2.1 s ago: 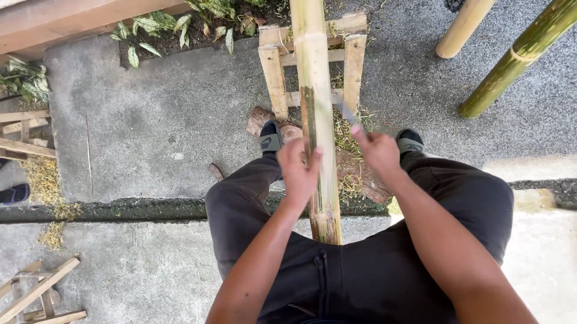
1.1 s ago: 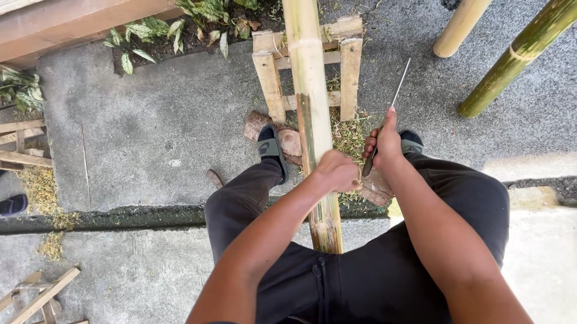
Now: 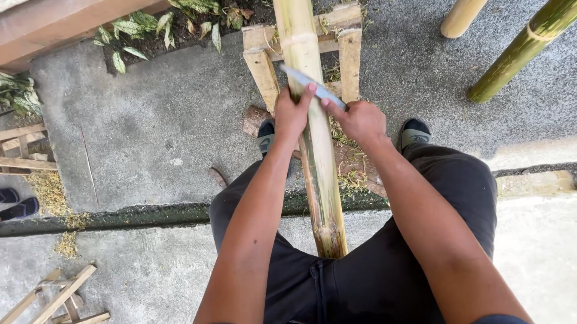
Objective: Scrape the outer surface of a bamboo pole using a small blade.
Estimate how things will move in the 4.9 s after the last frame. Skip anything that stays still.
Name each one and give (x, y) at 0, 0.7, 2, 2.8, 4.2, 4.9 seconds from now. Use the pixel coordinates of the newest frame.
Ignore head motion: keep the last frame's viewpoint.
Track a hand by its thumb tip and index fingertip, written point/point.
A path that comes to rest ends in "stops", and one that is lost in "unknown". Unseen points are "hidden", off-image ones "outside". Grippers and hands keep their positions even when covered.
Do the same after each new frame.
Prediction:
small knife with dark handle: (326, 95) (327, 103) (331, 101) (327, 101) (329, 101) (332, 85)
left hand: (314, 85)/(299, 88) (316, 98)/(303, 100) (320, 96)/(292, 93) (317, 98)/(291, 99) (319, 97)/(288, 98) (323, 76)/(296, 87)
right hand: (321, 108)/(348, 126) (327, 108)/(348, 134) (329, 107)/(354, 130) (326, 112)/(353, 128) (328, 112)/(355, 127) (329, 96)/(352, 118)

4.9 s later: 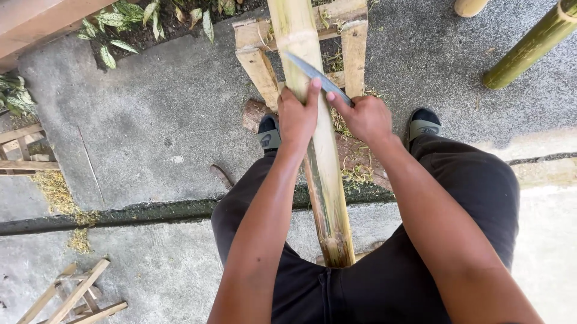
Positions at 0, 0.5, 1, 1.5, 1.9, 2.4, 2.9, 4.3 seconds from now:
small knife with dark handle: (330, 87) (332, 86) (370, 86) (357, 82) (327, 110) (323, 105) (327, 110) (335, 110)
left hand: (318, 81)/(291, 90) (320, 82)/(288, 88) (330, 118)/(286, 100) (323, 128)/(320, 133) (311, 100)/(294, 92) (308, 96)/(294, 91) (309, 101)/(296, 95) (313, 100)/(293, 91)
right hand: (327, 100)/(353, 120) (329, 101)/(356, 120) (371, 84)/(372, 121) (371, 82)/(376, 117) (326, 123)/(356, 138) (324, 121)/(354, 139) (325, 123)/(357, 138) (328, 122)/(359, 137)

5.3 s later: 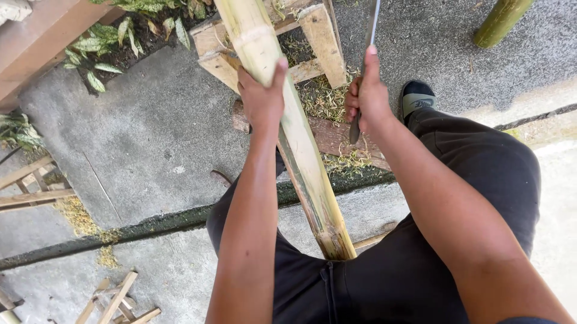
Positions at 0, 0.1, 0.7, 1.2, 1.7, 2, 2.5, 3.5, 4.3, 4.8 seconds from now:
small knife with dark handle: (369, 56) (368, 59) (324, 80) (338, 64) (384, 100) (381, 150) (393, 160) (371, 161) (367, 156) (367, 155)
partly scraped bamboo pole: (287, 115) (286, 116) (288, 115) (283, 122) (306, 114) (301, 78) (305, 106) (300, 95) (298, 94) (297, 89)
left hand: (290, 66)/(235, 65) (250, 50)/(236, 63) (277, 109)/(244, 99) (175, 96)/(151, 103) (309, 161)/(291, 140) (299, 158)/(327, 162) (346, 220)/(321, 197) (345, 196)/(323, 176) (327, 179)/(319, 161) (310, 165)/(322, 158)
right hand: (372, 49)/(362, 91) (378, 51)/(364, 91) (319, 98)/(346, 104) (331, 89)/(348, 101) (360, 125)/(368, 135) (367, 168)/(377, 182) (387, 161)/(386, 183) (366, 169)/(376, 180) (363, 162)/(368, 178) (360, 166)/(368, 176)

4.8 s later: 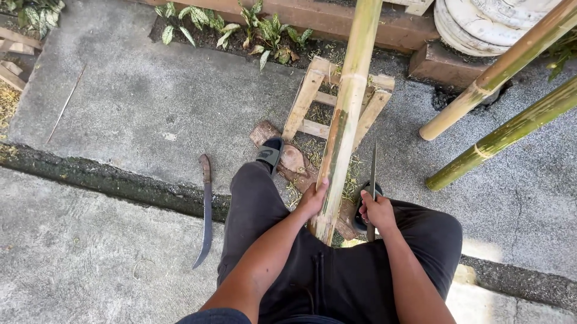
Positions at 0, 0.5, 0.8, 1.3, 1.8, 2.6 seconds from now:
small knife with dark handle: (372, 187) (369, 182) (371, 182) (389, 188) stops
left hand: (326, 180)/(325, 186) (317, 185)/(314, 186) (334, 197)/(321, 189) (345, 196)/(338, 191) (338, 186)/(333, 187) (316, 171)/(309, 166)
right hand: (364, 192)/(364, 203) (361, 192)/(364, 201) (361, 194)/(370, 199) (382, 190)/(377, 194) (386, 191)/(380, 194) (372, 187)/(373, 194)

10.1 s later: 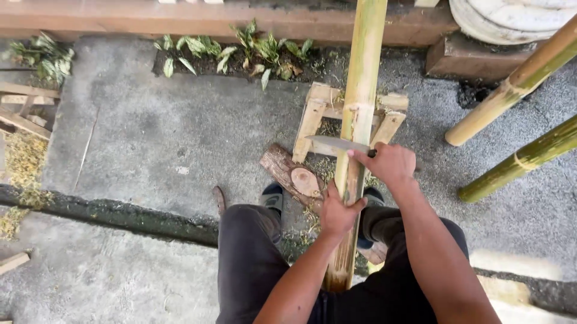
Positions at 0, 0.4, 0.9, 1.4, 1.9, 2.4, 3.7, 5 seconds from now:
small knife with dark handle: (356, 148) (362, 148) (363, 144) (364, 141) (363, 138) (364, 125) (363, 135) (366, 120)
left hand: (366, 200)/(330, 176) (361, 196)/(325, 175) (340, 124)/(335, 117) (338, 113)/(338, 116) (338, 109)/(339, 117) (341, 95)/(339, 100) (342, 105)/(332, 96) (346, 93)/(335, 84)
right hand: (349, 155)/(378, 161) (351, 153)/(385, 158) (351, 151)/(388, 156) (348, 147)/(386, 154) (348, 145)/(387, 154) (349, 130)/(387, 140) (349, 137)/(386, 147) (352, 123)/(389, 135)

